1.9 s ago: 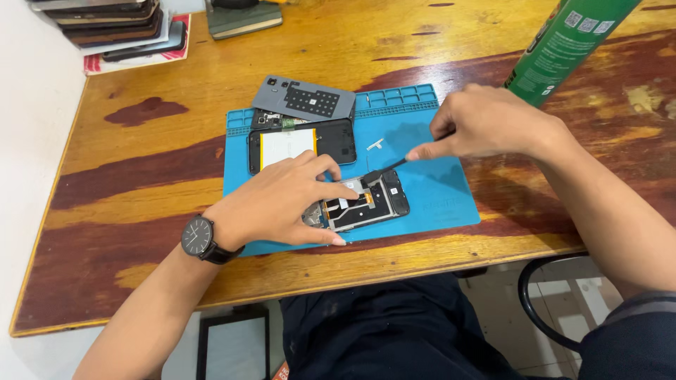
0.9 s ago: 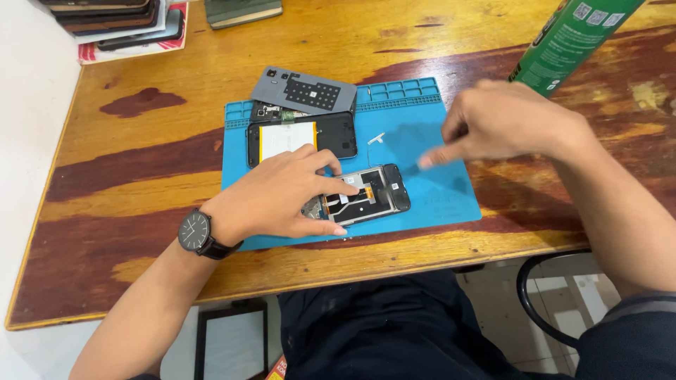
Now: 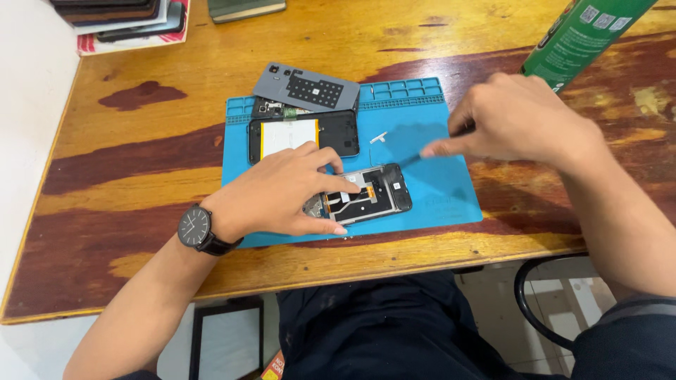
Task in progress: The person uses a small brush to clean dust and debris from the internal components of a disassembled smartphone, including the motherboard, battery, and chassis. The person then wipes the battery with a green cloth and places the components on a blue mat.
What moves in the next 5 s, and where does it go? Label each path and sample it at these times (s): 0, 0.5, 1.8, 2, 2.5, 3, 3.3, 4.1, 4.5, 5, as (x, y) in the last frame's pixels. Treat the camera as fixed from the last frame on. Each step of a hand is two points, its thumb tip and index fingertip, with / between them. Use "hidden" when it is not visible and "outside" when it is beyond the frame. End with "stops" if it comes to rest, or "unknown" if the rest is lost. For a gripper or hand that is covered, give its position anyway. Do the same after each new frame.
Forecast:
small black brush: (431, 152) (423, 174) (390, 195) (408, 176) (389, 193) (387, 196) (401, 182) (420, 173) (425, 163) (399, 173)
left hand: (340, 237)/(354, 195) (327, 242)/(315, 176) (326, 240)/(315, 177) (327, 241)/(316, 176) (329, 239)/(315, 176) stops
right hand: (431, 161)/(471, 143) (427, 181)/(453, 153) (380, 203)/(411, 188) (409, 183)/(453, 171) (397, 194)/(430, 181) (392, 197)/(442, 189) (409, 187)/(461, 179) (421, 183)/(469, 172) (427, 170)/(477, 163) (402, 178)/(441, 178)

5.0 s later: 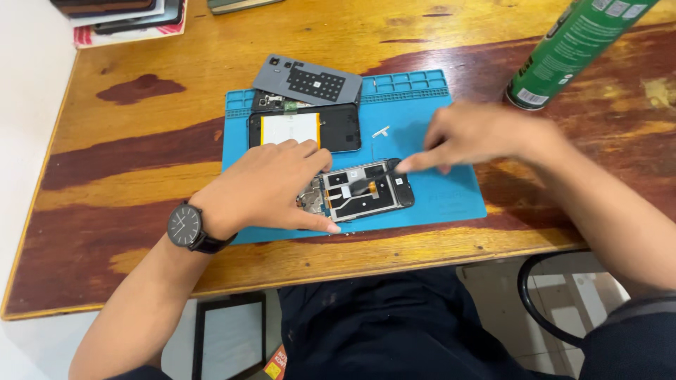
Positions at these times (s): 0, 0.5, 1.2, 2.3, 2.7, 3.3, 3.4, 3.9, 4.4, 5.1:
small black brush: (401, 168) (397, 185) (401, 165) (405, 150) (403, 147) (371, 159) (374, 153) (401, 120) (397, 120) (382, 99)
left hand: (333, 234)/(320, 170) (332, 232)/(346, 165) (334, 224)/(323, 180) (331, 230)/(310, 173) (329, 234)/(293, 174) (327, 238)/(301, 170) (332, 234)/(307, 172) (335, 223)/(318, 169) stops
right hand: (404, 173)/(444, 172) (402, 186)/(456, 171) (405, 170)/(442, 164) (408, 159)/(449, 160) (406, 154)/(438, 134) (387, 165)/(383, 147) (391, 158)/(386, 141) (424, 118)/(415, 108) (394, 158)/(383, 145) (395, 147)/(392, 133)

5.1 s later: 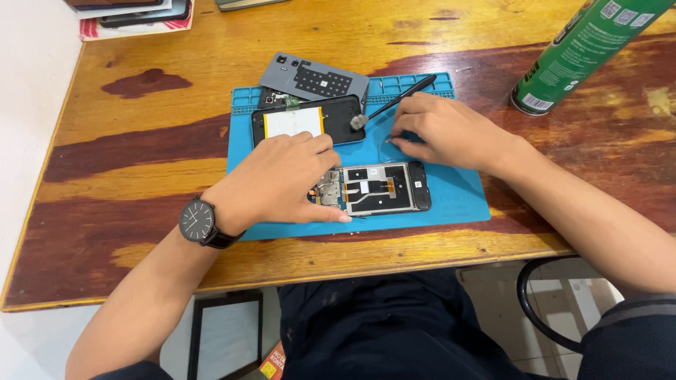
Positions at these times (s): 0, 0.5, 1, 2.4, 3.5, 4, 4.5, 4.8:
phone chassis with flex cables: (370, 189) (357, 194) (360, 193) (357, 195) (363, 192) stops
small silver metal bracket: (390, 139) (390, 138) hidden (339, 162) (337, 170) (339, 175) (337, 178) (338, 184)
left hand: (342, 223)/(327, 168) (338, 225)/(313, 175) (338, 224)/(318, 171) (321, 232)/(308, 170) (322, 228)/(311, 166) (325, 194)/(316, 164) stops
right hand: (399, 148)/(396, 134) (397, 143)/(394, 128) (398, 145)/(397, 131) (340, 162)/(335, 161) (331, 169)/(333, 173) (333, 169)/(337, 174) (329, 171)/(334, 178) (334, 183)/(333, 184)

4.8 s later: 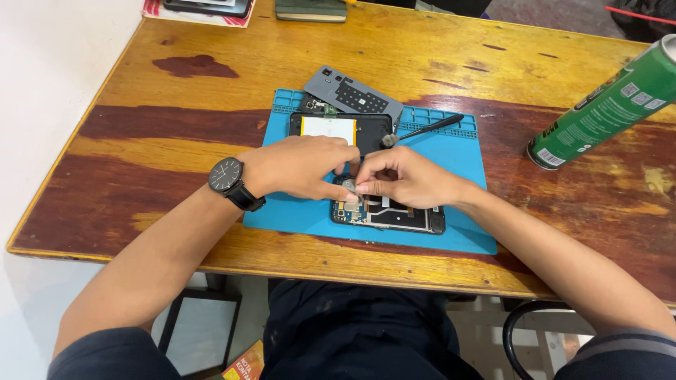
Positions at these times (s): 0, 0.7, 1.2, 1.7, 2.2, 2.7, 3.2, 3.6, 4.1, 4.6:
small silver metal bracket: (360, 195) (361, 200) hidden hidden hidden (412, 172) stops
left hand: (348, 203)/(346, 173) (347, 202)/(348, 171) (347, 222)/(350, 176) (353, 230)/(356, 179) (361, 242)/(369, 183) (360, 246)/(367, 193) (364, 236)/(369, 187) (348, 234)/(343, 169) (337, 236)/(332, 178) (334, 233)/(319, 178)
right hand: (360, 192)/(357, 194) (359, 191)/(367, 198) (403, 176)/(402, 170) (388, 222)/(384, 185) (387, 218)/(394, 194) (400, 214)/(409, 196) (397, 212)/(405, 197) (392, 196)/(385, 180) (361, 191)/(358, 182) (362, 189)/(366, 180)

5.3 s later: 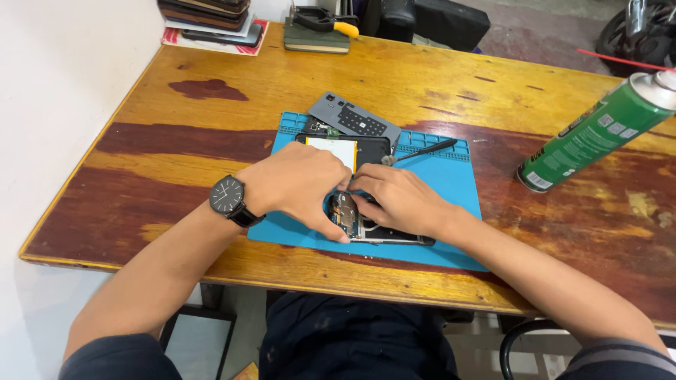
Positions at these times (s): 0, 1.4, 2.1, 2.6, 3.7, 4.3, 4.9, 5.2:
small black brush: (421, 151) (421, 151) (449, 126) (428, 144) (417, 154) (415, 168) stops
phone motherboard: (342, 213) (384, 159) (387, 145) (391, 160) (386, 167) (383, 165) (386, 151) (386, 151)
left hand: (340, 244)/(332, 189) (380, 160)/(368, 163) (371, 138)/(378, 155) (381, 152)/(387, 164) (388, 185)/(392, 148) (390, 183)/(389, 147) (384, 175)/(385, 119) (384, 173)/(385, 121)
right hand: (356, 204)/(355, 192) (409, 160)/(408, 160) (453, 138)/(452, 128) (414, 166)/(405, 168) (406, 175)/(397, 178) (404, 180)/(401, 181) (414, 169)/(407, 179) (414, 169)/(407, 179)

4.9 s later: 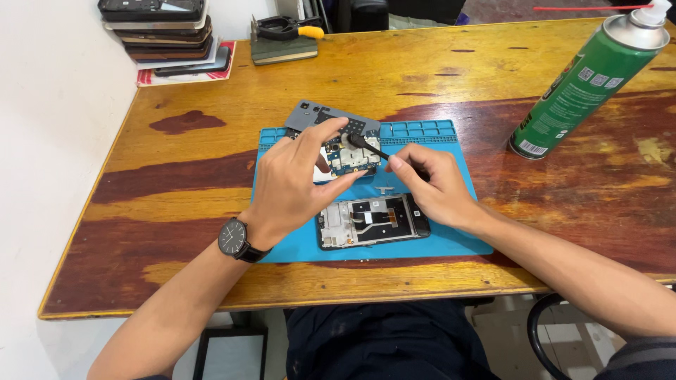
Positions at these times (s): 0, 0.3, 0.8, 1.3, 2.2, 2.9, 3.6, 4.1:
small black brush: (389, 158) (388, 157) (386, 164) (380, 169) stops
right hand: (392, 162)/(389, 172) (392, 162)/(389, 172) (388, 168)/(387, 177) (385, 174)/(389, 182) stops

